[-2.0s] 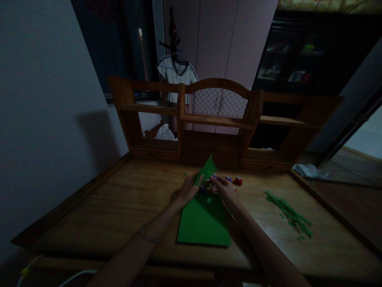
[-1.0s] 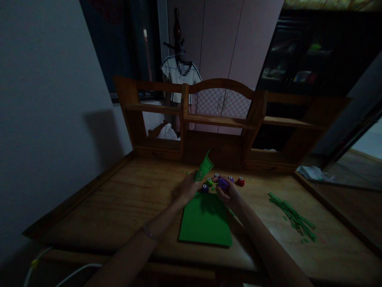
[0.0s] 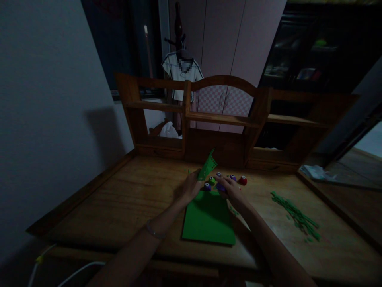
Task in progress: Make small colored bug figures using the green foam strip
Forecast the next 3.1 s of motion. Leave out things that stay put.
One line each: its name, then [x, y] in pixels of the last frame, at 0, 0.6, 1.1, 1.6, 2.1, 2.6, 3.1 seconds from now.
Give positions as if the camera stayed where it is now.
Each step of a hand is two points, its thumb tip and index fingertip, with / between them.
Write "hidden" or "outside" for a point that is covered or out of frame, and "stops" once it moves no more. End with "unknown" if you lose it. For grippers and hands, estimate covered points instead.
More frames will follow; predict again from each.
purple craft punch: [221, 187] [228, 182] [223, 187] [219, 193] stops
right hand: [218, 178]/[219, 185] [227, 173]/[222, 181] [218, 190]/[216, 189] [216, 199]/[211, 191] [215, 199]/[212, 194] stops

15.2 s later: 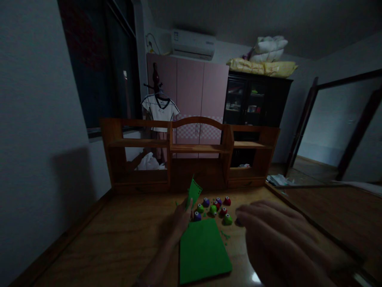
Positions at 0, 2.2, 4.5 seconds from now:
right hand: [240, 219]/[232, 208] [223, 202]/[221, 203] [222, 202]/[218, 201]

